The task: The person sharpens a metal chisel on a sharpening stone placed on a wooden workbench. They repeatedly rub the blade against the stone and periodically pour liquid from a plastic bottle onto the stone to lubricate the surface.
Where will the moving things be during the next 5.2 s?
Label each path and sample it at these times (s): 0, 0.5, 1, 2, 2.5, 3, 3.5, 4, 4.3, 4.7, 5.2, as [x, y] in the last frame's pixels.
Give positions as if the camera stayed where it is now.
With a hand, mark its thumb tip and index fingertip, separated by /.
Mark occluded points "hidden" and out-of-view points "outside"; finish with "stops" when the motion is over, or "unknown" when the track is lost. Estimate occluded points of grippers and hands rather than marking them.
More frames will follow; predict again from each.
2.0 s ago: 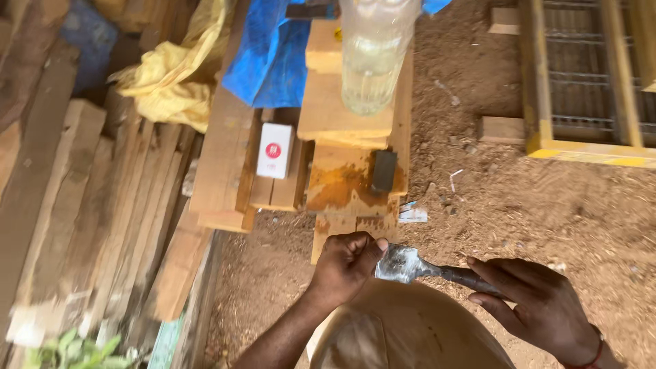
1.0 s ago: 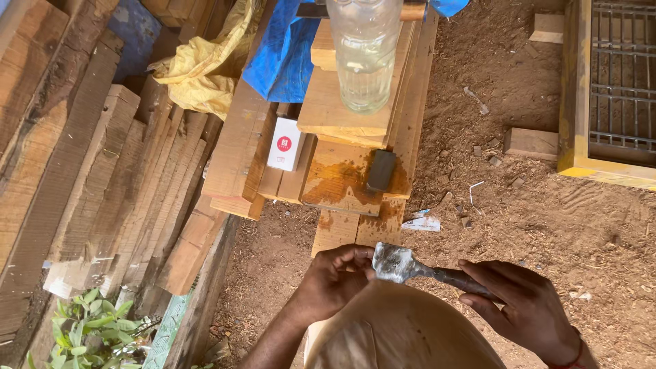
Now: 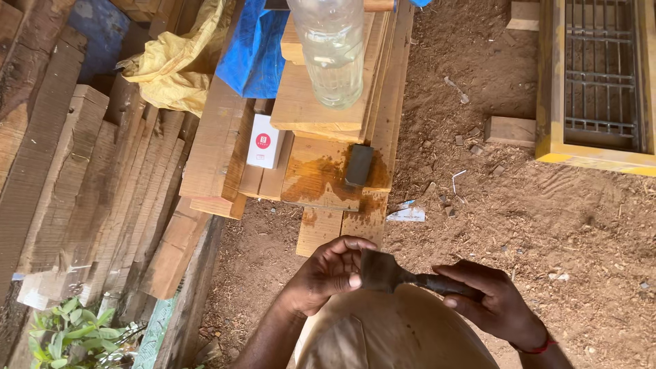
wide-bladed metal chisel: [417, 280] [430, 290] [422, 275] [393, 184] [386, 194] [382, 209] [383, 209] [407, 209] [403, 250] [402, 285] [405, 287]
left hand: [360, 282]/[372, 251] [369, 271]/[367, 278] [377, 249]/[378, 266] [359, 219]/[357, 178] [354, 225]/[354, 179] [349, 236]/[352, 189] [359, 222]/[359, 176] [364, 215]/[362, 194] [366, 248]/[362, 251] [356, 268]/[371, 270] [356, 290]/[374, 259]
right hand: [445, 302]/[437, 268] [460, 288]/[436, 287] [430, 302]/[421, 281] [391, 192]/[376, 173] [387, 200]/[371, 178] [384, 207]/[371, 181] [386, 205]/[380, 186] [400, 216]/[401, 223] [397, 259]/[398, 253] [397, 294]/[404, 294] [399, 303]/[384, 292]

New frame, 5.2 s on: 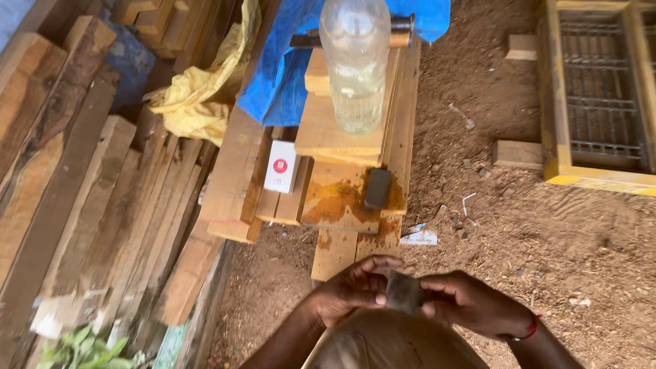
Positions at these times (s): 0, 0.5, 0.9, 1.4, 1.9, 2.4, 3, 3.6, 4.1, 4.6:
wide-bladed metal chisel: [426, 296] [370, 262] [331, 236] [324, 240] [347, 261] [419, 308] [355, 226] [344, 232] [419, 201] [422, 195]
left hand: [381, 300]/[394, 270] [341, 232]/[343, 241] [317, 197]/[313, 201] [316, 202]/[310, 212] [298, 209]/[311, 209] [310, 135]/[314, 129] [315, 204]/[334, 194] [327, 200]/[332, 207] [413, 213]/[420, 172] [429, 206]/[418, 199]
right hand: [422, 312]/[405, 302] [362, 263]/[347, 265] [329, 230]/[316, 242] [315, 226]/[302, 241] [346, 254]/[345, 265] [399, 300]/[400, 302] [354, 235]/[356, 222] [343, 241]/[354, 217] [426, 223]/[428, 207] [427, 203]/[419, 180]

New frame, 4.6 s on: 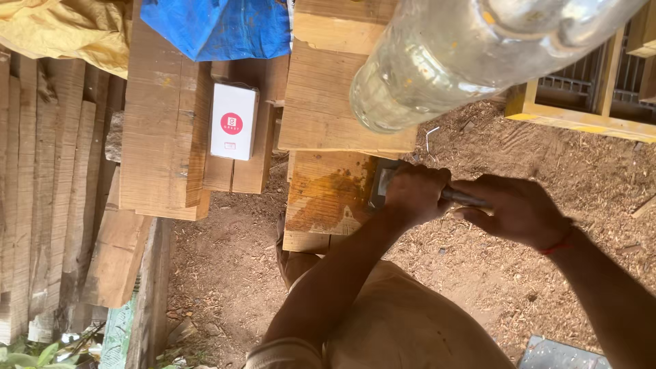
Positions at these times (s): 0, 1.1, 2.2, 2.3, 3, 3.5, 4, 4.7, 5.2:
wide-bladed metal chisel: [447, 194] [442, 219] [444, 211] [440, 232] [454, 183] [450, 194] [442, 226] [446, 207] [453, 212]
left hand: [450, 200]/[435, 191] [449, 222]/[437, 205] [444, 221]/[437, 198] [442, 221]/[436, 199] [456, 206]/[446, 187] [456, 204]/[452, 191] [445, 222]/[438, 208] [444, 214]/[437, 201] [452, 214]/[442, 206]
right hand: [460, 215]/[451, 183] [446, 225]/[445, 205] [450, 228]/[448, 207] [446, 238]/[446, 213] [461, 200]/[452, 184] [460, 211]/[447, 197] [446, 238]/[443, 221] [458, 232]/[456, 210] [473, 236]/[463, 205]

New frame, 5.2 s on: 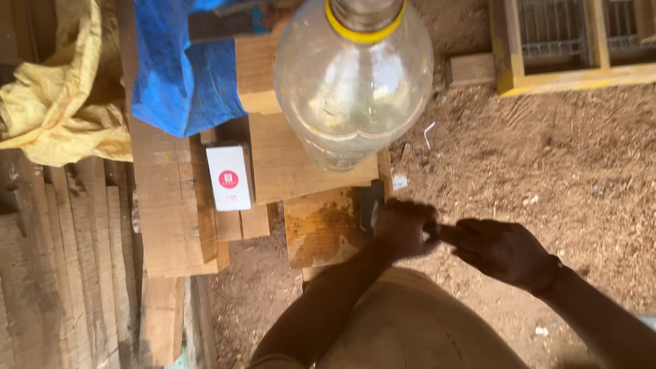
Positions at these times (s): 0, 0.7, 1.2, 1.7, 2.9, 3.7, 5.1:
wide-bladed metal chisel: [436, 232] [422, 217] [431, 217] [433, 203] [430, 208] [428, 219] [438, 183]
left hand: [438, 231]/[428, 225] [427, 230]/[419, 220] [431, 230]/[421, 218] [439, 209]/[430, 205] [435, 232]/[428, 215] [435, 236]/[426, 221] [447, 191]/[435, 189]
right hand: [455, 253]/[439, 227] [442, 243]/[429, 226] [446, 244]/[434, 223] [449, 219]/[428, 205] [436, 229]/[432, 218] [439, 238]/[430, 218] [450, 202]/[430, 185]

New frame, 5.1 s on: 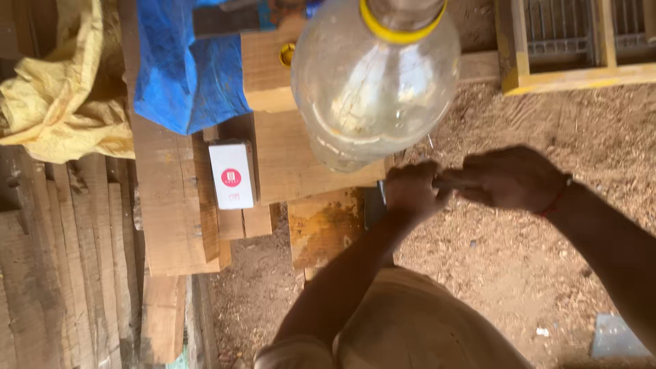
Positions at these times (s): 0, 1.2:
wide-bladed metal chisel: [441, 182] [434, 231]
left hand: [449, 190]/[437, 188] [443, 221]/[433, 210]
right hand: [453, 201]/[433, 184] [446, 238]/[437, 227]

